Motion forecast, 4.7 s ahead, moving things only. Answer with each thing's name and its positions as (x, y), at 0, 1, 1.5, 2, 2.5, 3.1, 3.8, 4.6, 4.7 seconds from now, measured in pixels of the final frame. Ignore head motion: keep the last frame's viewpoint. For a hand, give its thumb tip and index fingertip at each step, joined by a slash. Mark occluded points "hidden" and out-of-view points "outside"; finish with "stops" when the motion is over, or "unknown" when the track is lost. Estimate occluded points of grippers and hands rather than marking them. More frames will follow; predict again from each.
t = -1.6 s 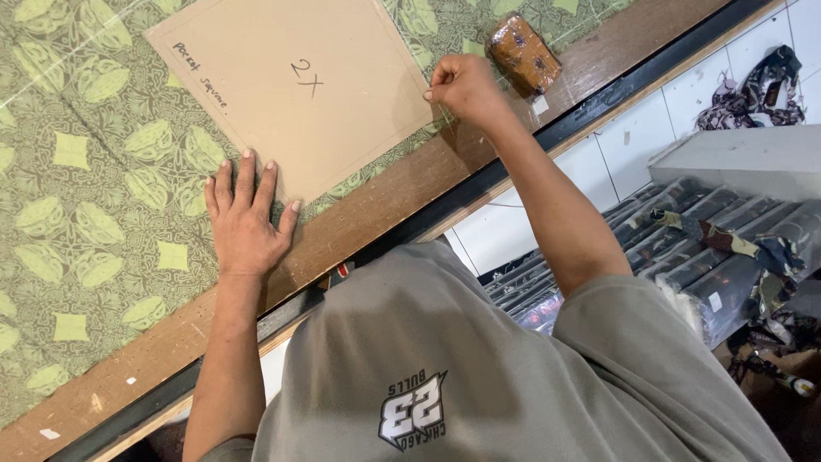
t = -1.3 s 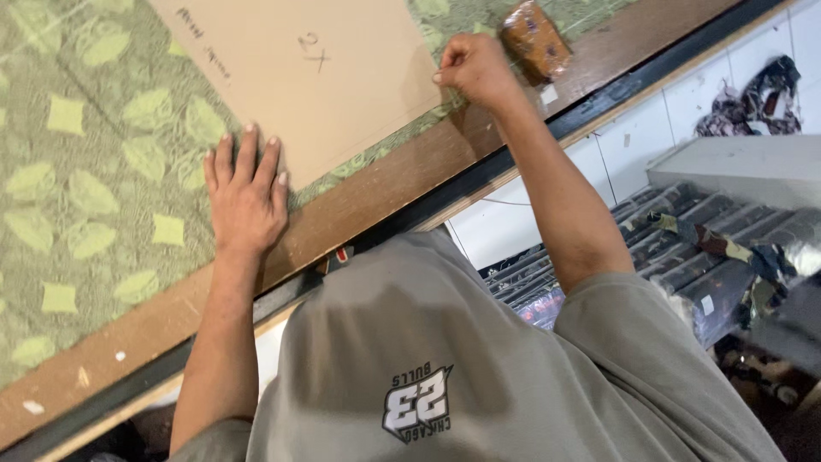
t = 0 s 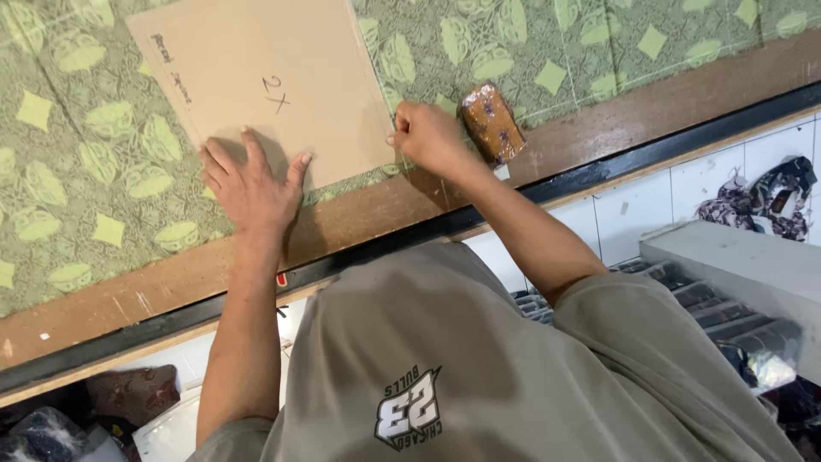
brown tape-wrapped block weight: (493, 123) (493, 123) (493, 123) (484, 116) (482, 118) (309, 112) (274, 128) stops
white tailor's chalk: hidden hidden hidden hidden hidden hidden (384, 53) (406, 93) (403, 101)
left hand: (308, 153)/(243, 129) (306, 161)/(243, 141) (309, 163)/(245, 142) (309, 164)/(244, 141) (310, 164)/(246, 141) (308, 165)/(245, 140) (286, 145)/(216, 115) (255, 166)/(232, 123) (247, 168)/(233, 124)
right hand: (389, 139)/(407, 134) (388, 146)/(407, 138) (389, 146)/(408, 137) (472, 119)/(492, 102) (476, 142)/(508, 92) (331, 144)/(349, 85) (383, 57)/(380, 48) (404, 95)/(405, 91) (402, 102)/(403, 98)

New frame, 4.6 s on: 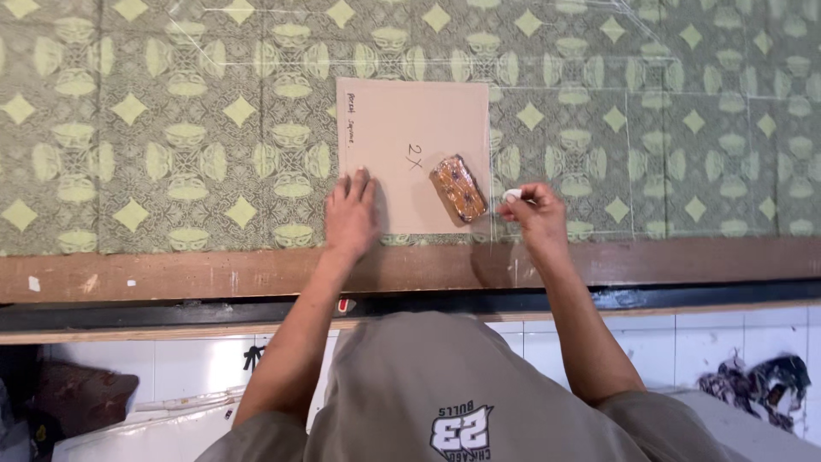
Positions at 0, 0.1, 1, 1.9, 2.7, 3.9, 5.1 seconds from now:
white tailor's chalk: (512, 196) (508, 201) (508, 228) hidden (422, 168) (395, 85) (388, 129)
left hand: (372, 213)/(370, 178) (366, 213)/(372, 179) (382, 207)/(382, 172) (389, 202)/(393, 166) (396, 201)/(393, 162) (394, 205)/(395, 166) (367, 129)/(387, 102)
right hand: (510, 198)/(511, 195) (507, 202)/(508, 199) (509, 228)/(515, 222) (478, 197)/(479, 180) (425, 172)/(425, 164) (396, 83)/(399, 82) (392, 130)/(393, 129)

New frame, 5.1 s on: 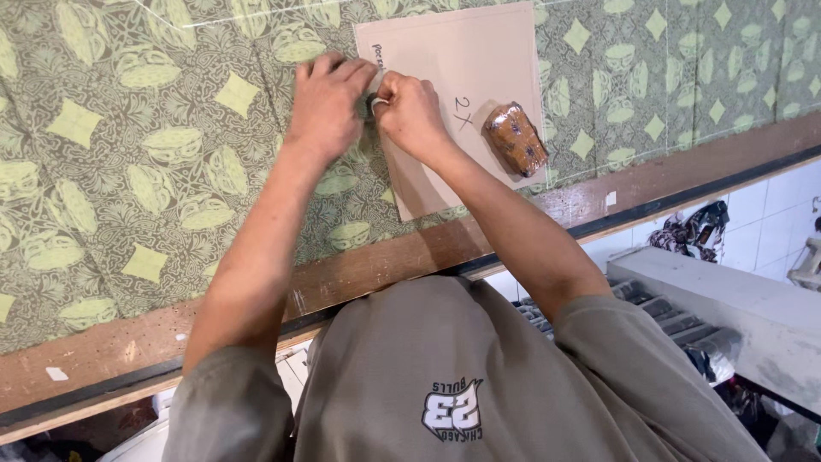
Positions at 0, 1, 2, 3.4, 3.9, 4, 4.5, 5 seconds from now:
brown tape-wrapped block weight: (516, 139) (516, 139) (513, 121) (503, 64) (518, 76) (521, 81) stops
white tailor's chalk: (377, 104) (437, 195) hidden hidden hidden hidden (475, 161) (470, 172)
left hand: (350, 106)/(372, 67) (397, 166)/(395, 134) (394, 179)/(394, 140) (398, 173)/(396, 135) stops
right hand: (383, 104)/(384, 103) (450, 201)/(440, 189) (526, 129)/(527, 135) (486, 94)/(519, 48) (509, 94)/(525, 84) (509, 110)/(513, 109) (477, 169)/(477, 147) (475, 177)/(472, 167)

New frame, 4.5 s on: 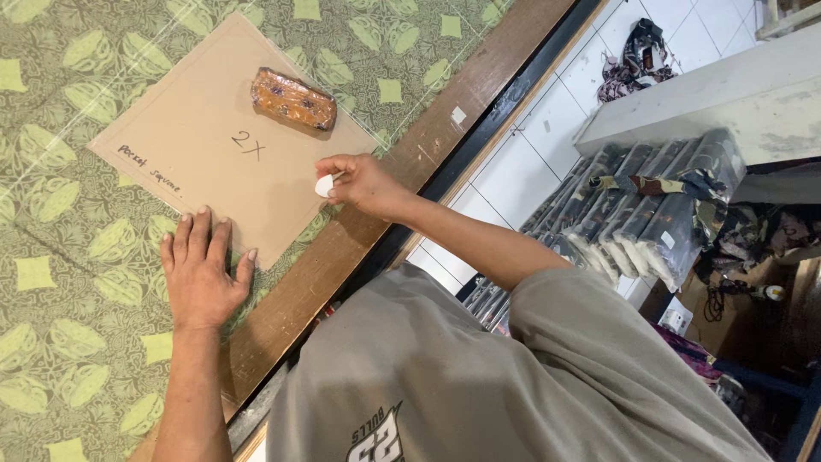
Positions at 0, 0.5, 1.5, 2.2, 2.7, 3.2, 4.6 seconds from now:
brown tape-wrapped block weight: (294, 101) (294, 101) (288, 104) (300, 97) (299, 110) (294, 119) (309, 130)
white tailor's chalk: (325, 186) (310, 208) hidden hidden hidden hidden hidden
left hand: (252, 255)/(227, 223) (255, 250)/(230, 220) (259, 253)/(233, 222) (261, 255)/(236, 223) (260, 251)/(236, 221) (261, 253)/(236, 222) (221, 272)/(202, 216)
right hand: (330, 192)/(318, 173) (319, 208)/(308, 203) (309, 120)/(290, 83) (312, 118)/(292, 80) (319, 130)/(288, 81) (316, 125)/(287, 118) (251, 249)/(250, 249)

